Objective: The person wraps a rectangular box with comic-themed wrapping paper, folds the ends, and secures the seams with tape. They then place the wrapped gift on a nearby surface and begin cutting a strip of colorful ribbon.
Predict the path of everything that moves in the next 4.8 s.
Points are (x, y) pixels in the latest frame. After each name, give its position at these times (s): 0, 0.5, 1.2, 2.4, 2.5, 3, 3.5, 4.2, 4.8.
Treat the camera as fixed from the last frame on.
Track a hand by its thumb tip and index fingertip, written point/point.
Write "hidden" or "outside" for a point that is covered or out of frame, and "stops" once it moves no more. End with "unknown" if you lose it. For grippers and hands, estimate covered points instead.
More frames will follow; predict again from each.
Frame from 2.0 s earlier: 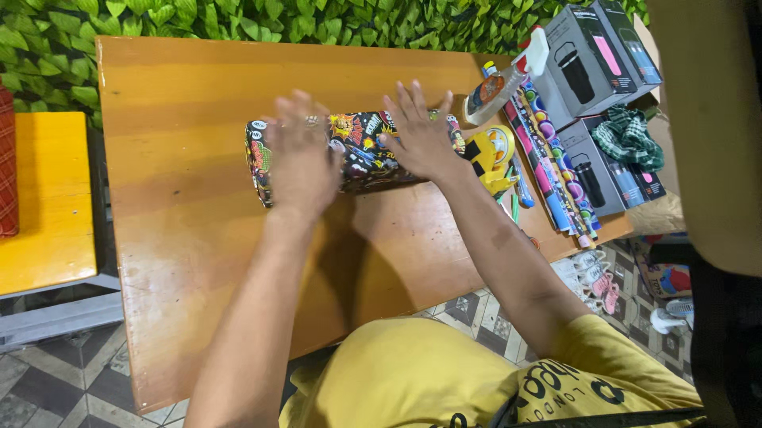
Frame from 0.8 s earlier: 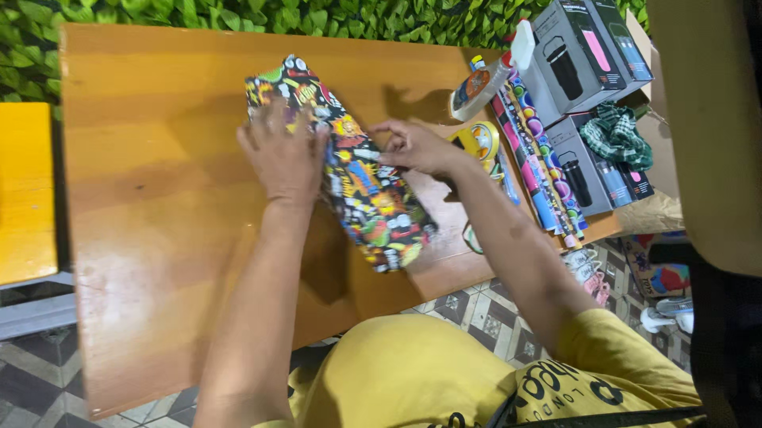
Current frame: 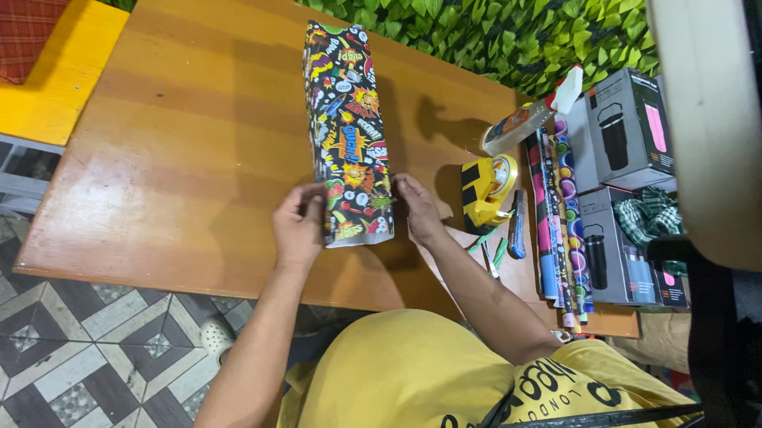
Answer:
box wrapped in comic-print paper: (348, 137) (373, 136) (377, 138) (389, 130) (391, 133) (380, 126) stops
left hand: (321, 196)/(327, 187) (369, 179)/(372, 155) (356, 171)/(357, 137) (396, 195)/(397, 187) (414, 178)/(404, 159) (392, 179)/(400, 137) (387, 176)/(396, 131) (399, 163)/(408, 128) (400, 161)/(407, 131)
right hand: (404, 182)/(393, 180) (415, 164)/(406, 151) (421, 178)/(430, 153) (432, 223)/(428, 205) (446, 195)/(451, 173) (400, 182)/(421, 159) (424, 180)/(426, 163) (411, 189)/(420, 190) (406, 206)/(416, 205)

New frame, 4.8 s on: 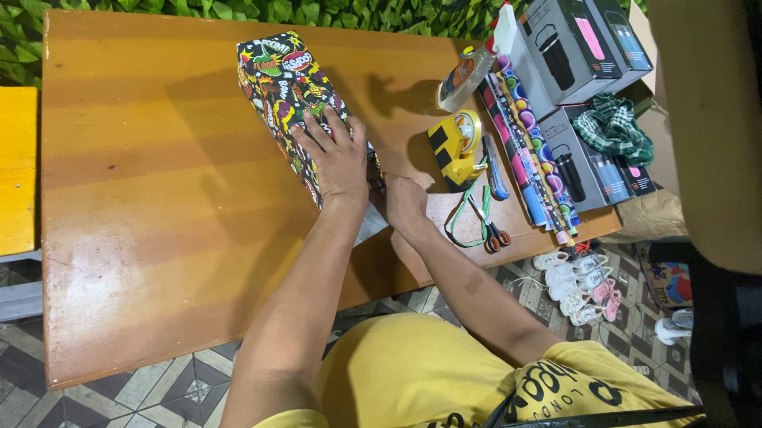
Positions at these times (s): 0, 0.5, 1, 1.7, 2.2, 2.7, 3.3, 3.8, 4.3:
box wrapped in comic-print paper: (306, 121) (303, 119) (302, 117) (301, 115) (298, 119) (299, 122) (316, 122) (327, 121) (326, 119)
left hand: (346, 150)/(342, 116) (344, 144)/(341, 118) (345, 140)/(341, 118) (364, 180)/(368, 133) (326, 197)/(283, 126) (326, 206)/(286, 163) (313, 204)/(328, 192) (347, 211)/(372, 208) (346, 216)/(352, 207)
right hand: (370, 192)/(380, 187) (378, 189)/(382, 187) (369, 203)/(368, 191) (368, 211)/(367, 205) (356, 218)/(348, 190) (354, 221)/(338, 192) (335, 246)/(358, 199) (380, 247)/(395, 212) (362, 244)/(375, 217)

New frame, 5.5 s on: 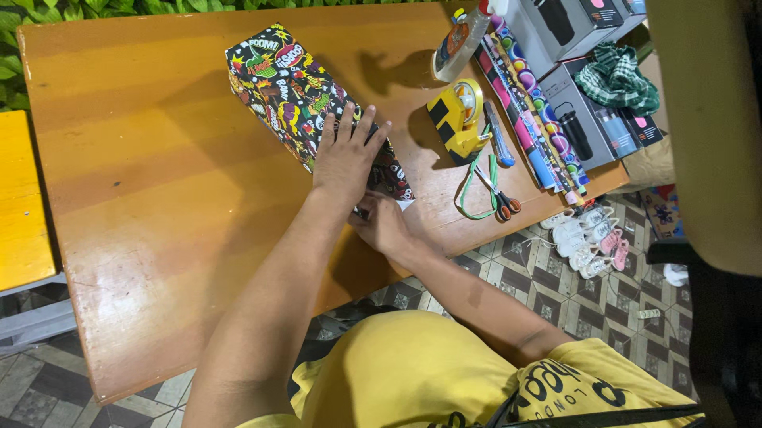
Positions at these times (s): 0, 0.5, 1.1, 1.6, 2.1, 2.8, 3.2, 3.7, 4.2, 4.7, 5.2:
box wrapped in comic-print paper: (308, 112) (304, 107) (295, 115) (295, 120) (298, 120) (292, 119) (280, 114) (282, 112) (284, 106) stops
left hand: (362, 163)/(386, 121) (360, 159)/(383, 122) (353, 192)/(374, 130) (343, 189)/(375, 131) (364, 191)/(377, 137) (361, 164)/(368, 138) (350, 164)/(359, 131) (357, 158)/(368, 129) (356, 161)/(367, 130) (353, 163)/(366, 126) (357, 181)/(368, 128)
right hand: (348, 214)/(348, 200) (358, 217)/(351, 200) (351, 218)/(346, 213) (350, 223)/(342, 209) (363, 220)/(347, 203) (363, 216)/(357, 204) (364, 194)/(372, 182) (359, 210)/(356, 194) (368, 200)/(364, 190) (367, 227)/(353, 211) (364, 224)/(353, 201)

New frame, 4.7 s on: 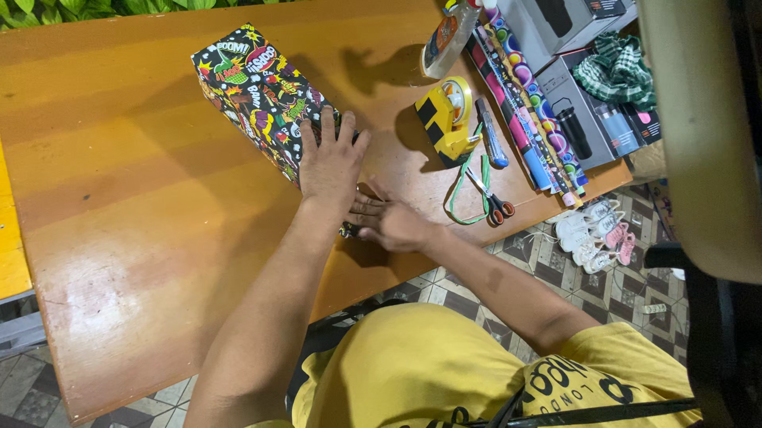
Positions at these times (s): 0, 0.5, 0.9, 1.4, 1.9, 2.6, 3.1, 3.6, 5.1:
left hand: (348, 166)/(360, 128) (353, 184)/(362, 130) (360, 168)/(366, 128) (357, 174)/(365, 130) (353, 170)/(363, 126) (360, 180)/(362, 125) (360, 168)/(366, 126) (358, 170)/(365, 127) (361, 193)/(371, 132)
right hand: (363, 230)/(349, 214) (360, 227)/(348, 204) (373, 210)/(361, 184) (380, 211)/(364, 186) (357, 224)/(351, 208) (343, 215)/(330, 195) (358, 217)/(347, 193) (346, 223)/(333, 200) (366, 215)/(362, 195)

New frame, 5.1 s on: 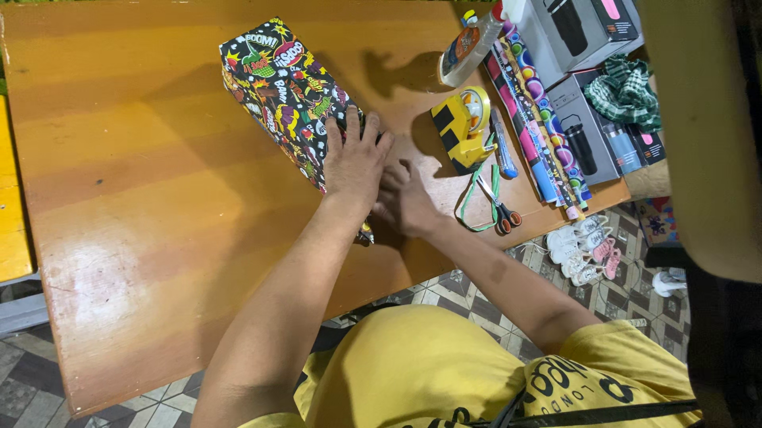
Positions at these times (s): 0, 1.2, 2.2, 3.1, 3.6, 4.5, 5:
left hand: (370, 193)/(383, 133) (345, 191)/(385, 138) (341, 199)/(382, 143) (355, 198)/(385, 138) (350, 185)/(381, 140) (353, 190)/(355, 153) (365, 186)/(355, 155)
right hand: (373, 215)/(370, 196) (358, 195)/(360, 184) (347, 209)/(357, 188) (357, 206)/(365, 188) (358, 194)/(367, 179) (359, 186)/(362, 150) (358, 185)/(362, 147)

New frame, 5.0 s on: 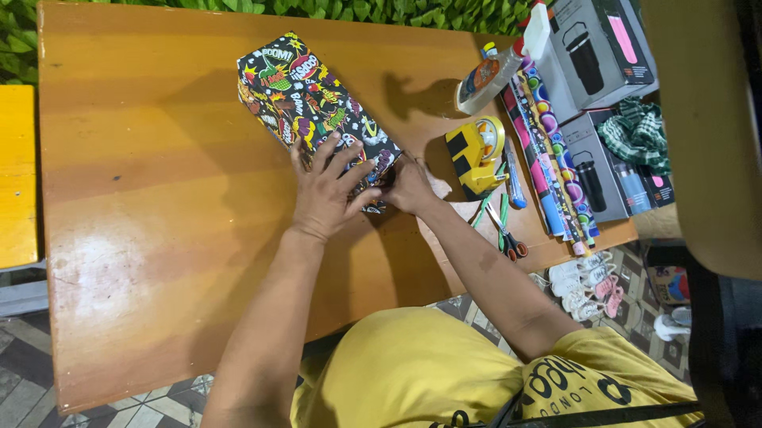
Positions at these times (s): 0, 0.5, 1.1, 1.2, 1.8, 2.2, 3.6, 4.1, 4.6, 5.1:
box wrapped in comic-print paper: (319, 114) (309, 114) (314, 115) (313, 117) (310, 121) (303, 116) (348, 142) (339, 128) stops
left hand: (376, 195)/(369, 165) (355, 206)/(340, 152) (351, 199)/(345, 154) (350, 200)/(345, 155) (358, 217)/(343, 160) (352, 193)/(342, 153) (382, 118)/(338, 70) (364, 131)/(362, 108) (366, 138)/(370, 118) (354, 127)/(357, 115)
right hand: (369, 195)/(376, 159) (358, 192)/(364, 153) (374, 221)/(364, 200) (370, 218)/(363, 198) (380, 191)/(376, 187) (370, 184)/(391, 131) (408, 125)/(409, 131) (385, 117)/(395, 87) (378, 132)/(375, 122) (381, 133)/(378, 124)

